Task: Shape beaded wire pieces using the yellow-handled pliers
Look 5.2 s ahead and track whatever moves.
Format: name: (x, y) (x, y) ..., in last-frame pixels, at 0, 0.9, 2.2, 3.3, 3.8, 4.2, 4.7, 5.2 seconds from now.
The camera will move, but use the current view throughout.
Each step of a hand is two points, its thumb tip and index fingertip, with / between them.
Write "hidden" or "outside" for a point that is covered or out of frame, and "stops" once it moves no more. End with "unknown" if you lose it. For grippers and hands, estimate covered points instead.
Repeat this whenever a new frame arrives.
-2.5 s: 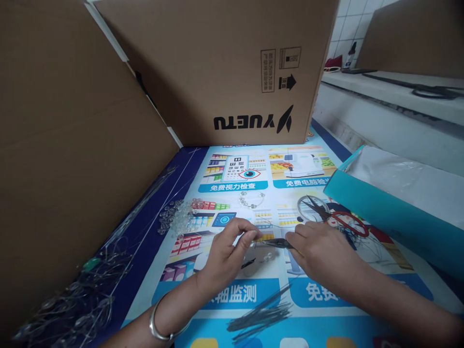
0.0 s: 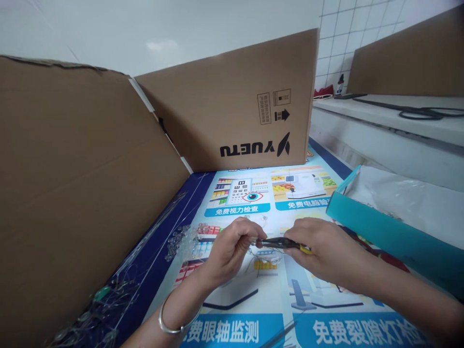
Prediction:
beaded wire piece: (265, 252) (267, 256) (267, 253) (268, 252) (268, 253) (268, 252) (260, 261) (264, 255)
left hand: (251, 236)/(258, 239) (260, 242)/(268, 244) (256, 242)/(265, 245) (256, 240)/(264, 243) (255, 241)/(264, 243) (256, 241)/(265, 243) (247, 228)/(247, 232) (252, 231)/(255, 237)

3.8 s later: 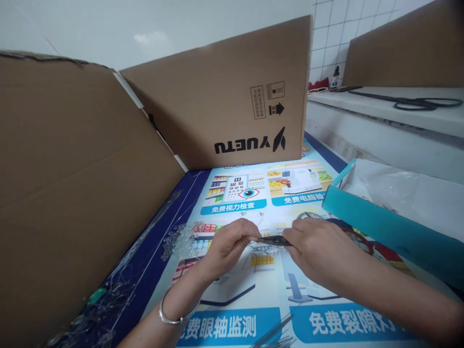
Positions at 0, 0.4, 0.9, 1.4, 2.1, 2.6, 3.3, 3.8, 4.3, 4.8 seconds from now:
yellow-handled pliers: (280, 241) (280, 240) (285, 232) (285, 238) (283, 241) (284, 241) (282, 241) (282, 241) (285, 233) (279, 232)
beaded wire piece: (263, 248) (263, 248) (255, 257) (259, 251) (263, 248) (262, 248) (262, 249) (262, 249) (261, 246) (264, 252)
left hand: (250, 237)/(259, 239) (251, 237)/(260, 239) (241, 224)/(241, 228) (246, 227)/(249, 233) (253, 237)/(261, 237) (253, 237)/(261, 238) (255, 238)/(262, 239) (256, 237)/(262, 240) (252, 229)/(257, 232) (256, 229)/(258, 235)
right hand: (292, 241)/(291, 246) (292, 241)/(291, 244) (285, 237)/(290, 243) (289, 241)/(293, 245) (291, 241)/(292, 245) (293, 243)/(293, 247) (295, 242)/(294, 248) (297, 241)/(295, 249) (288, 237)/(292, 242) (275, 240)/(284, 247)

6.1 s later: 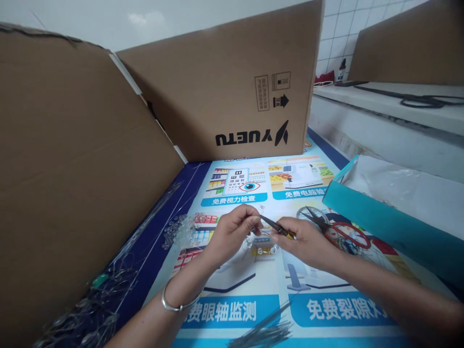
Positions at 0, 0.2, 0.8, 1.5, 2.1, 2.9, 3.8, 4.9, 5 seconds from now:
yellow-handled pliers: (278, 228) (282, 221) (276, 265) (259, 244) (257, 243) (280, 225) (286, 213) (281, 219) (281, 222)
beaded wire piece: (262, 243) (260, 236) (244, 223) (229, 219) (237, 219) (249, 246) (254, 239) (259, 248) (259, 248)
left hand: (258, 217)/(258, 221) (250, 209)/(252, 215) (237, 200)/(239, 202) (215, 187)/(218, 189) (227, 194)/(229, 197) (263, 231)/(264, 235) (250, 208)/(250, 214) (260, 216)/(259, 221) (259, 216)/(259, 222)
right hand: (275, 236)/(283, 242) (276, 230)/(278, 234) (279, 272)/(283, 264) (266, 240)/(267, 241) (265, 237)/(266, 240) (294, 221)/(292, 227) (283, 218)/(283, 219) (286, 223)/(283, 217) (286, 224)/(282, 219)

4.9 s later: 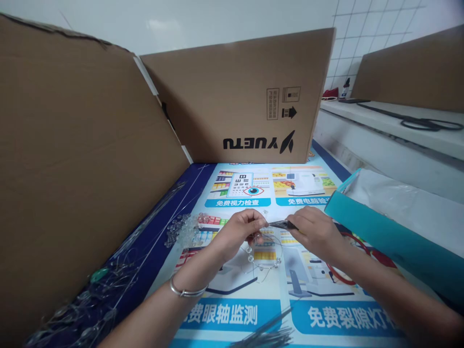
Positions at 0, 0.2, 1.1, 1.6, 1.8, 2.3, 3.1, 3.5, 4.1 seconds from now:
yellow-handled pliers: (286, 225) (285, 228) (287, 227) (289, 231) (287, 236) (286, 231) (285, 234) (285, 233) (281, 236)
beaded wire piece: (264, 251) (264, 251) (265, 244) (265, 252) (264, 246) (264, 240) (265, 243) (267, 246) (266, 250)
left hand: (267, 220)/(265, 225) (266, 220)/(265, 226) (269, 228)/(270, 232) (264, 227)/(264, 234) (267, 228)/(268, 233) (264, 223)/(266, 228) (265, 225)/(264, 231) (266, 226)/(267, 234) (268, 228)/(266, 236)
right hand: (291, 229)/(288, 223) (291, 230)/(287, 225) (289, 232)/(286, 228) (289, 237)/(286, 235) (286, 241)/(284, 240) (285, 236)/(285, 235) stops

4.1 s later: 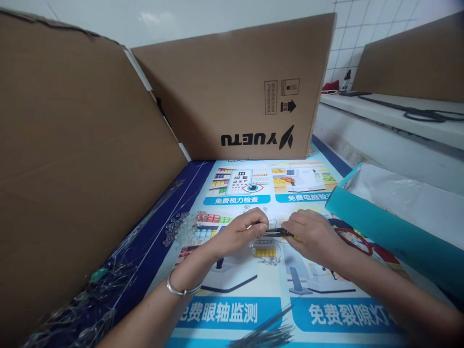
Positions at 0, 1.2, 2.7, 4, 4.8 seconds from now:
beaded wire piece: (265, 247) (267, 248) (274, 250) (271, 250) (270, 250)
left hand: (268, 226)/(266, 233) (262, 228)/(268, 232) (263, 237)/(270, 240) (259, 238)/(266, 240) (257, 230)/(261, 233)
right hand: (287, 235)/(284, 230) (287, 237)/(289, 236) (296, 232)/(295, 237) (292, 235)/(291, 238) (292, 240)/(288, 238)

